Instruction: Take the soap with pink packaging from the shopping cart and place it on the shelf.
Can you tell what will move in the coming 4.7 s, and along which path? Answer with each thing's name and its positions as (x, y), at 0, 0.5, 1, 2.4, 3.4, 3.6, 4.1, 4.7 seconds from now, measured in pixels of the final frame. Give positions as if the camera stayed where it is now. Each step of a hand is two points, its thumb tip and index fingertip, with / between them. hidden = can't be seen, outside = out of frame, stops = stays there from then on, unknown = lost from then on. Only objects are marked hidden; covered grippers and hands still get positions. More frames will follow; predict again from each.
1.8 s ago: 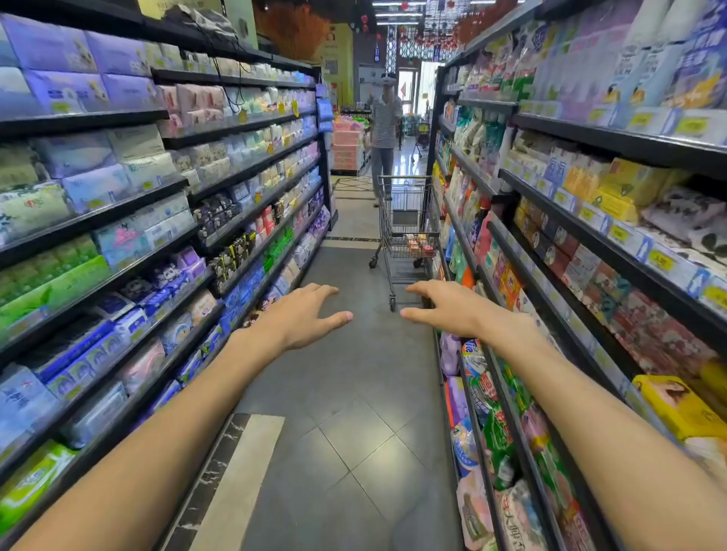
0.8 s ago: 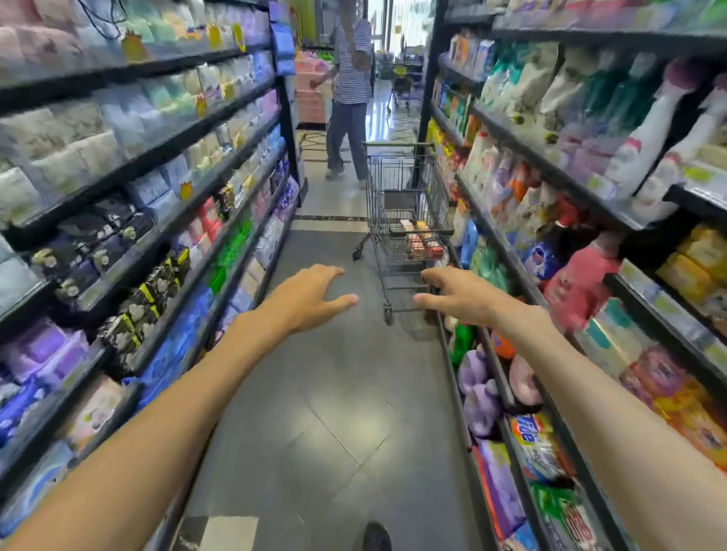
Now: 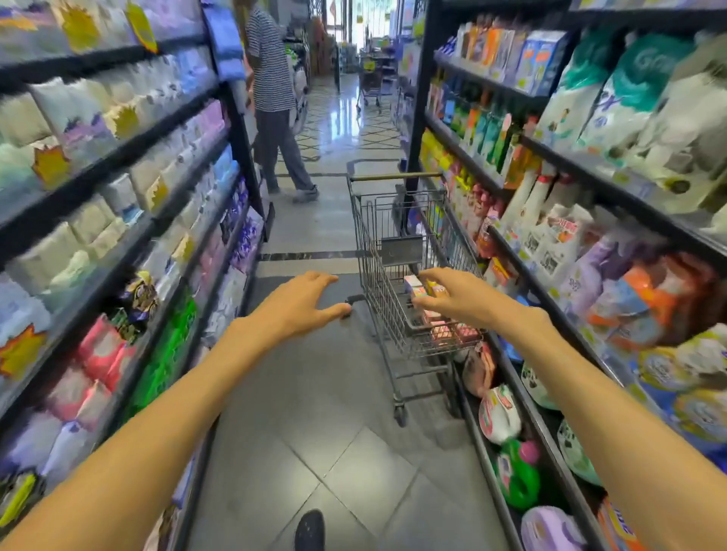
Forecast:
pink and white goat soap box: (432, 316) (432, 316) (432, 316) (432, 316) (423, 295) (436, 280) (498, 235) (621, 330)
pink and peach goat soap box: (441, 332) (441, 332) (441, 332) (441, 332) (438, 324) (446, 305) (497, 252) (572, 386)
left hand: (348, 305)/(334, 277) (368, 201)/(369, 188) (424, 195)/(430, 192) (418, 309)/(430, 307) (418, 288)/(428, 288) (430, 271)/(440, 271) (485, 225)/(499, 221) (579, 286)/(634, 297)
right hand: (414, 298)/(420, 272) (401, 202)/(414, 194) (445, 186)/(460, 186) (437, 304)/(447, 310) (433, 323)/(440, 328) (443, 305)/(450, 308) (482, 252)/(501, 254) (529, 380)/(577, 404)

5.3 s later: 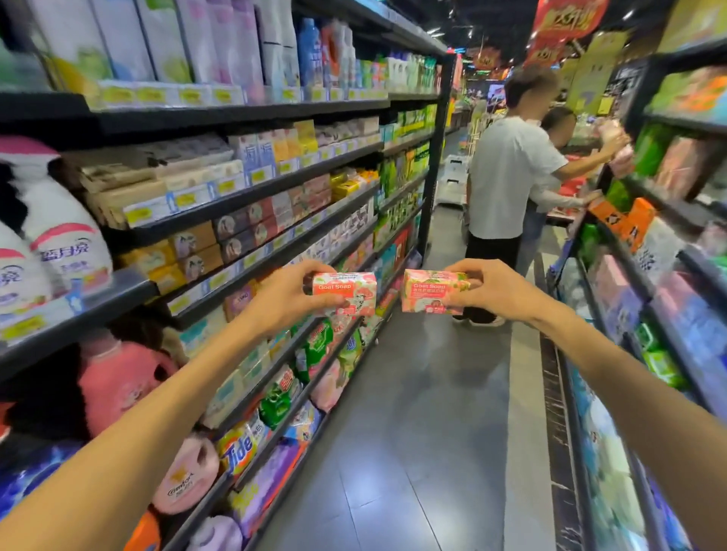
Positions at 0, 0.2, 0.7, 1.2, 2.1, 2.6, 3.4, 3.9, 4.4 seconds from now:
pink and white goat soap box: (344, 293) (368, 242) (378, 200) (349, 186) (328, 196) (324, 200) (325, 199) (325, 199) (335, 190)
pink and peach goat soap box: (435, 292) (441, 246) (421, 194) (381, 174) (345, 180) (341, 184) (337, 191) (335, 195) (349, 182)
left hand: (344, 300)/(336, 278) (369, 245)/(362, 230) (380, 201)/(373, 191) (351, 188)/(341, 182) (330, 196)/(315, 196) (322, 201)/(311, 198) (321, 201)/(311, 197) (320, 201)/(310, 197) (331, 200)/(319, 198)
right hand: (444, 302)/(440, 280) (447, 251)/(444, 236) (429, 198)/(423, 189) (385, 176)/(380, 171) (349, 182)/(340, 177) (344, 184)/(334, 179) (338, 192)/(328, 186) (335, 196)/(329, 190) (341, 195)/(330, 192)

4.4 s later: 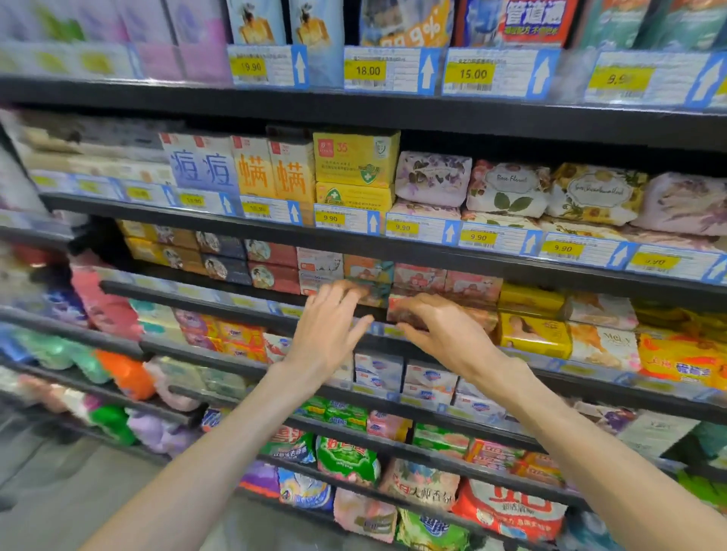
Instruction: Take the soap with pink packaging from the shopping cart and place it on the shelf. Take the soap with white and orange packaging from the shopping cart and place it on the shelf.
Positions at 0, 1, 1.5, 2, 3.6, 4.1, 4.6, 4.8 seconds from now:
left hand: (368, 317)/(358, 297) outside outside outside outside outside outside outside
right hand: (398, 327)/(396, 304) outside outside outside unknown

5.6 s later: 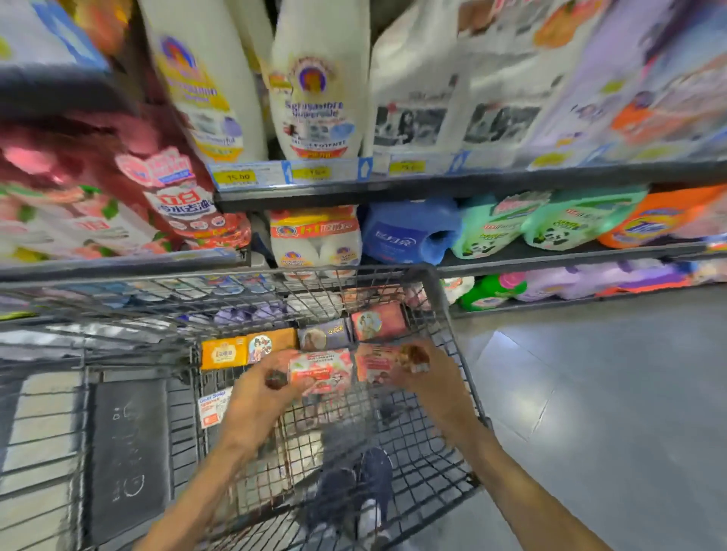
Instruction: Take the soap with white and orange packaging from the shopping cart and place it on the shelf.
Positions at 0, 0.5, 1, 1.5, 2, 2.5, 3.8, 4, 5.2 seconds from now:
pink and white goat soap box: (320, 371) outside hidden hidden hidden hidden outside outside outside
pink and peach goat soap box: (385, 364) outside hidden hidden hidden hidden outside outside outside
left hand: (312, 380)/(302, 354) outside unknown
right hand: (392, 369)/(400, 355) outside unknown

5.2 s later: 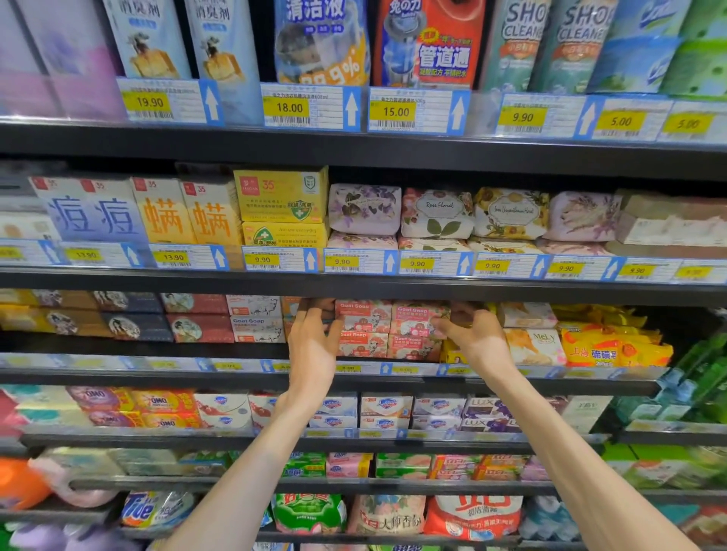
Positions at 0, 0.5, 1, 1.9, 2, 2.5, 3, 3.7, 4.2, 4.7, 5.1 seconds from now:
left hand: (338, 318)/(333, 320) (336, 317)/(333, 319) (301, 358)/(295, 339) unknown
right hand: (432, 316)/(446, 305) (432, 315)/(442, 317) (375, 367)/(377, 360) unknown

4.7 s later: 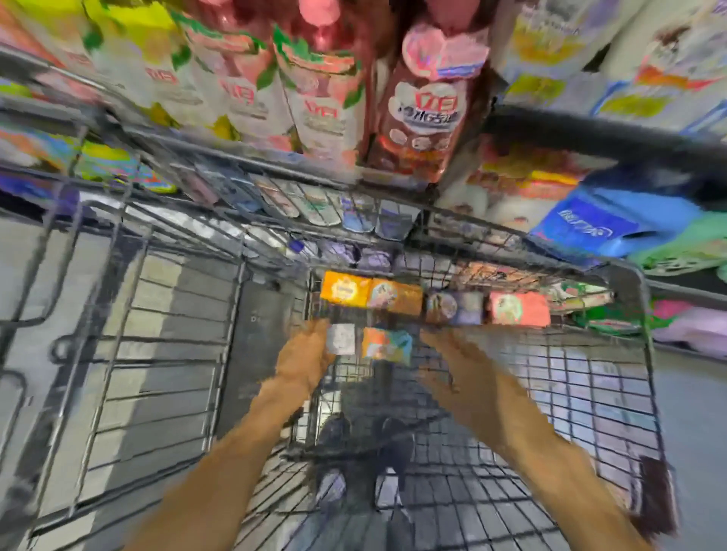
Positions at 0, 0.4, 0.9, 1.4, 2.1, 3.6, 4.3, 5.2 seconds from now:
white goat soap box: (337, 339) (337, 339) (340, 355) (333, 358) (483, 324) hidden hidden hidden
orange and teal goat soap box: (387, 345) (387, 345) (387, 345) (387, 350) (606, 359) hidden hidden hidden
left hand: (326, 351)/(324, 322) (328, 361)/(323, 329) (334, 368)/(321, 344) (331, 367)/(316, 348) (467, 340)/(458, 300) unknown
right hand: (419, 365)/(422, 326) (417, 375)/(419, 342) (407, 356)/(417, 350) (379, 361)/(407, 337) (632, 406)/(655, 370) unknown

